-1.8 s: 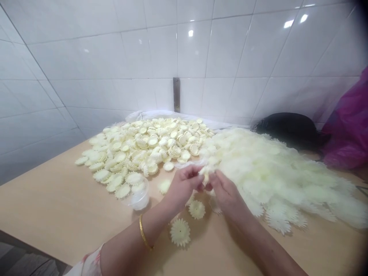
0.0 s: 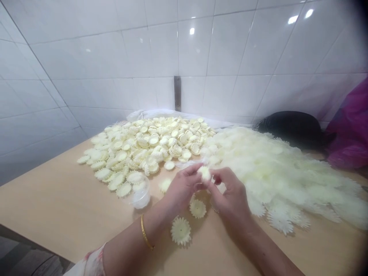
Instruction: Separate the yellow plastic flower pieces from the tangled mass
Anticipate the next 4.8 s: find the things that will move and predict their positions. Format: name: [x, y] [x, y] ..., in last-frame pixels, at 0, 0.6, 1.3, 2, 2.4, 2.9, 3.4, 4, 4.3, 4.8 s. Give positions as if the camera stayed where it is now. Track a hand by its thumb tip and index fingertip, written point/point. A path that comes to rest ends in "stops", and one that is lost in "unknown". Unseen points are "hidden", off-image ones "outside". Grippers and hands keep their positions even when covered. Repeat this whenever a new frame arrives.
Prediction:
small stack of yellow flower pieces: [205, 174] [221, 172] [211, 175] [231, 171] [238, 169] hidden hidden [231, 172] hidden hidden
left hand: [205, 174]/[206, 165] [198, 166]/[198, 166] [206, 170]/[208, 174] [195, 164]/[196, 169] [190, 160]/[191, 167] [186, 157]/[186, 165] [186, 158]/[186, 165] [189, 164]/[191, 172] [191, 229]/[187, 198] [194, 219]/[202, 204]
right hand: [208, 180]/[209, 177] [215, 175]/[214, 171] [208, 179]/[205, 170] [228, 167]/[222, 176] [231, 164]/[226, 173] [222, 170]/[221, 166] [234, 166]/[234, 187] [226, 169]/[224, 173] [233, 166]/[230, 176] [245, 183]/[242, 190]

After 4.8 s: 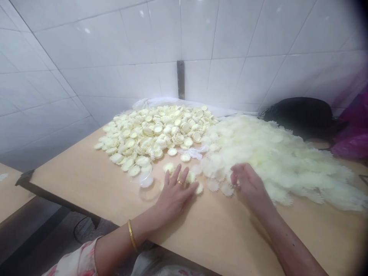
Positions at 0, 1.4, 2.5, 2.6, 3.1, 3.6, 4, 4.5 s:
small stack of yellow flower pieces: hidden [215, 167] [209, 167] [209, 167] [201, 161] [204, 164] [208, 167] [210, 166]
round yellow flower piece: [198, 187] [180, 170] stops
round yellow flower piece: [190, 177] [169, 170] stops
left hand: [191, 195]/[198, 184] [217, 167]/[214, 166] [213, 167]/[210, 173] [211, 166]/[209, 169] [207, 159]/[205, 161] [208, 161]/[209, 164] [207, 157]/[215, 169] [210, 159]/[212, 167]
right hand: [235, 167]/[233, 174] [221, 157]/[215, 147] [212, 163]/[214, 174] [211, 164]/[212, 174] [212, 170]/[206, 164] [220, 164]/[216, 162] [215, 167]/[212, 165] [219, 164]/[216, 166]

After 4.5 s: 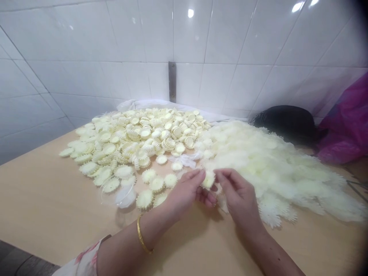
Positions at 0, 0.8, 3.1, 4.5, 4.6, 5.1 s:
small stack of yellow flower pieces: [208, 179] [203, 177] [190, 167] [208, 175] [206, 176] [211, 178]
left hand: [208, 170]/[209, 180] [210, 174]/[208, 185] [187, 162]/[194, 168] [206, 170]/[209, 182] [207, 172]/[204, 180] [209, 173]/[208, 185]
right hand: [219, 175]/[214, 178] [220, 175]/[214, 176] [176, 187]/[169, 180] [211, 179]/[206, 175] [209, 180]/[205, 169] [211, 179]/[209, 190]

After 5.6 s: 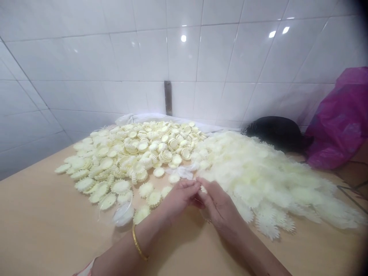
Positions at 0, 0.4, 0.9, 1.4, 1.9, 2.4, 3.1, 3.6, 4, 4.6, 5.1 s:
small stack of yellow flower pieces: [203, 189] [232, 180] [219, 183] [206, 186] [202, 187] [207, 190] [198, 196] [202, 193] [199, 196] [201, 189] [203, 189]
left hand: [204, 184]/[205, 198] [196, 181]/[197, 170] [193, 179]/[195, 180] [208, 186]/[211, 198] [206, 187]/[204, 197] [202, 182]/[206, 192] [201, 182]/[201, 197] [205, 186]/[199, 189] [205, 185]/[202, 192] [200, 181]/[206, 190] [207, 192]/[205, 193]
right hand: [204, 192]/[196, 180] [227, 179]/[227, 190] [227, 177]/[221, 185] [210, 188]/[204, 176] [206, 194]/[201, 175] [204, 193]/[202, 196] [203, 189]/[194, 192] [205, 188]/[207, 191] [204, 190]/[201, 191] [205, 192]/[204, 193] [211, 191]/[204, 187]

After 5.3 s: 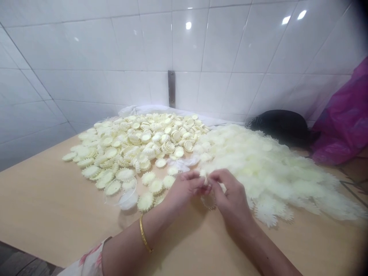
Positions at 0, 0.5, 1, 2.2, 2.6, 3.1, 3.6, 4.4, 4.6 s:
small stack of yellow flower pieces: [205, 177] [209, 185] [207, 183] [208, 184] [208, 182] [211, 183] [206, 180] [208, 177] [204, 180]
left hand: [210, 181]/[205, 180] [209, 180]/[203, 176] [208, 182]/[202, 184] [205, 179]/[201, 179] [209, 178]/[201, 182] [211, 181]/[202, 181] [209, 180]/[198, 178] [206, 179]/[199, 180] [203, 185]/[200, 173]
right hand: [214, 179]/[209, 183] [214, 178]/[212, 185] [212, 179]/[210, 182] [214, 179]/[211, 184] [214, 180]/[212, 186] [216, 177]/[214, 183] [209, 179]/[208, 182] [216, 176]/[217, 184] [211, 180]/[212, 188]

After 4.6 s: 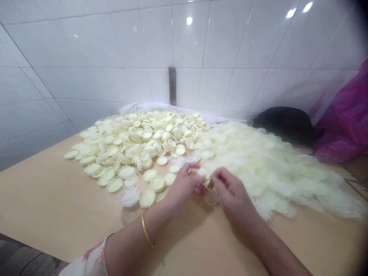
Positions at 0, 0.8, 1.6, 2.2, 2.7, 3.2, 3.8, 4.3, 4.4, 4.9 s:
small stack of yellow flower pieces: [205, 178] [206, 176] [209, 178] [207, 181] [216, 175] [232, 168] [221, 165] [221, 169] [223, 171] [220, 172]
left hand: [204, 183]/[201, 171] [211, 177]/[199, 181] [210, 179]/[200, 178] [203, 187]/[199, 192] [203, 181]/[195, 190] [170, 180]/[167, 189] [224, 166]/[219, 171] [224, 172]/[217, 178] [226, 171]/[215, 179] [219, 164]/[215, 173]
right hand: [213, 177]/[214, 185] [206, 177]/[211, 181] [211, 176]/[215, 184] [214, 183]/[208, 183] [216, 174]/[214, 182] [234, 166]/[234, 171] [225, 161]/[219, 167] [225, 168]/[225, 175] [226, 168]/[225, 175] [222, 167]/[226, 180]

